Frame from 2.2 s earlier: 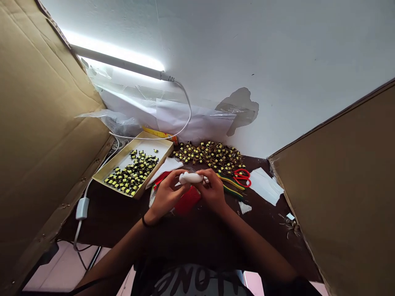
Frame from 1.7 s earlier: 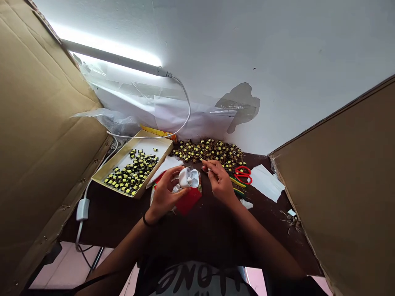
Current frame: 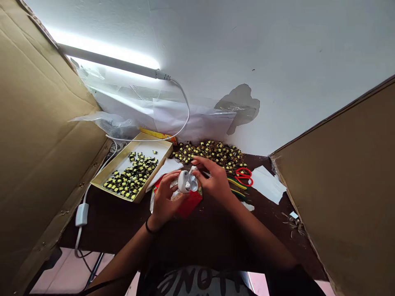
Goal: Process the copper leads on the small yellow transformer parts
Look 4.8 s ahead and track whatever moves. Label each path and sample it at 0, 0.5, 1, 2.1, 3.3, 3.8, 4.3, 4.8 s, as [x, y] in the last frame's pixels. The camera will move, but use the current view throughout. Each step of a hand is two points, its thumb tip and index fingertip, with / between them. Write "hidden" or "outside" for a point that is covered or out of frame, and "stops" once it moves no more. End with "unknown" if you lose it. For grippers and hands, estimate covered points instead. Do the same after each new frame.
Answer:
white earbud charging case: [188, 183] [185, 182] [186, 181] [103, 153] hidden hidden hidden hidden
white earbud: [193, 170] [193, 175] [189, 177] hidden hidden hidden hidden hidden
white LED tube lamp: [110, 60] [110, 60] [110, 60] [110, 60] [107, 58] [108, 46] [117, 47] [119, 58]
white lamp power cord: [182, 129] [182, 129] [182, 129] [182, 129] [181, 129] [178, 114] [183, 119] [186, 122]
left hand: [189, 194]/[179, 176] [190, 193]/[180, 176] [188, 193]/[178, 176] [111, 155]/[104, 149] [125, 78]/[123, 61] [124, 48]/[122, 40] [139, 47]/[142, 41] [141, 57]/[141, 51]
right hand: [195, 170]/[190, 160] [187, 173]/[188, 175] [191, 170]/[186, 170] [205, 184]/[197, 172] [204, 191]/[198, 181] [204, 192]/[197, 185] [203, 192]/[196, 189] [204, 193]/[197, 191]

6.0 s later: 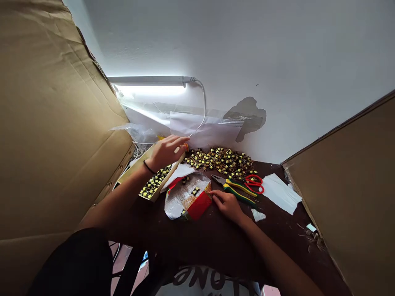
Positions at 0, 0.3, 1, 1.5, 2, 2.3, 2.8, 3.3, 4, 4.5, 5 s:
red and silver foil wrapper: [188, 197] [188, 197] [190, 198] [199, 190] [197, 191] [197, 191] [197, 188] [196, 189] [193, 189] stops
small yellow transformer: [197, 189] [197, 189] [197, 189] [197, 189] [197, 189] [199, 172] [201, 162] [198, 167] [195, 160] [190, 165] [186, 162]
left hand: [183, 144]/[187, 139] [182, 138]/[188, 134] [188, 184]/[194, 184] [189, 182]/[196, 183] [188, 179]/[193, 177] [187, 178]/[192, 177] [187, 180]/[192, 180] [188, 180]/[192, 180] [195, 177]/[198, 172] [198, 176]/[199, 174] [197, 175]/[199, 177]
right hand: [213, 196]/[207, 194] [213, 197]/[207, 195] [202, 199]/[201, 194] [209, 183]/[210, 185] [202, 177]/[206, 179] [199, 182]/[201, 180] [205, 179]/[201, 180] [203, 177]/[202, 181] [203, 169]/[205, 170] [195, 180]/[196, 179] [201, 171]/[202, 177]

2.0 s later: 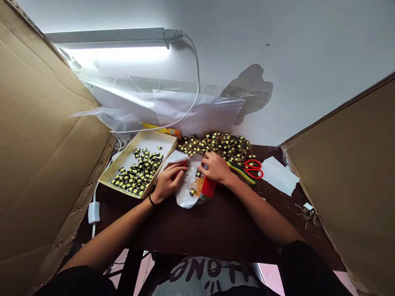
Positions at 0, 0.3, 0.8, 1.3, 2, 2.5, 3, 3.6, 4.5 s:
small yellow transformer: [199, 172] [198, 169] [198, 168] [197, 168] [199, 160] [195, 167] [191, 166] [191, 168] [188, 164]
left hand: [183, 171]/[188, 169] [181, 170]/[186, 169] [182, 172]/[187, 171] [183, 172]/[187, 171] [190, 169]/[194, 163] [194, 168]/[195, 165] [193, 167]/[195, 168] [193, 168]/[196, 171] [190, 165]/[193, 165]
right hand: [198, 167]/[203, 168] [195, 173]/[197, 170] [202, 169]/[196, 170] [198, 167]/[198, 171] [199, 159]/[201, 160] [191, 173]/[192, 171] [198, 162]/[199, 169] [193, 167]/[195, 165] [195, 164]/[193, 166]

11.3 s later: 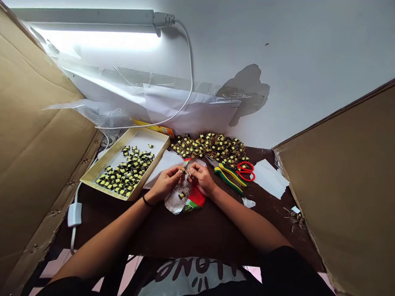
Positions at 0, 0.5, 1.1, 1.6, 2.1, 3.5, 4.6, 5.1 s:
left hand: [184, 171]/[185, 175] [187, 173]/[185, 176] [184, 169]/[183, 175] [186, 170]/[184, 177] [185, 171]/[185, 174] [187, 171]/[182, 179] stops
right hand: [189, 168]/[192, 172] [188, 171]/[190, 172] [191, 166]/[191, 170] [185, 173]/[184, 171] [183, 176]/[184, 172] [186, 176]/[188, 167] [184, 177]/[187, 173] [185, 177]/[190, 170]

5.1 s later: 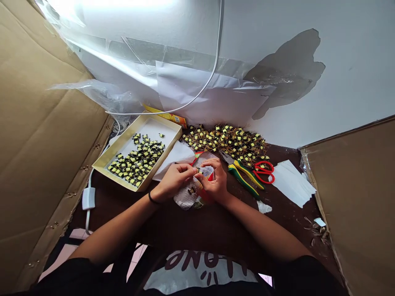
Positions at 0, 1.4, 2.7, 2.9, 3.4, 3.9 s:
left hand: [199, 169]/[193, 178] [199, 173]/[197, 172] [199, 171]/[201, 166] [198, 170]/[199, 163] [198, 169]/[195, 162] [200, 169]/[196, 166]
right hand: [196, 174]/[202, 166] [198, 176]/[199, 171] [195, 171]/[195, 165] [197, 167]/[197, 166] stops

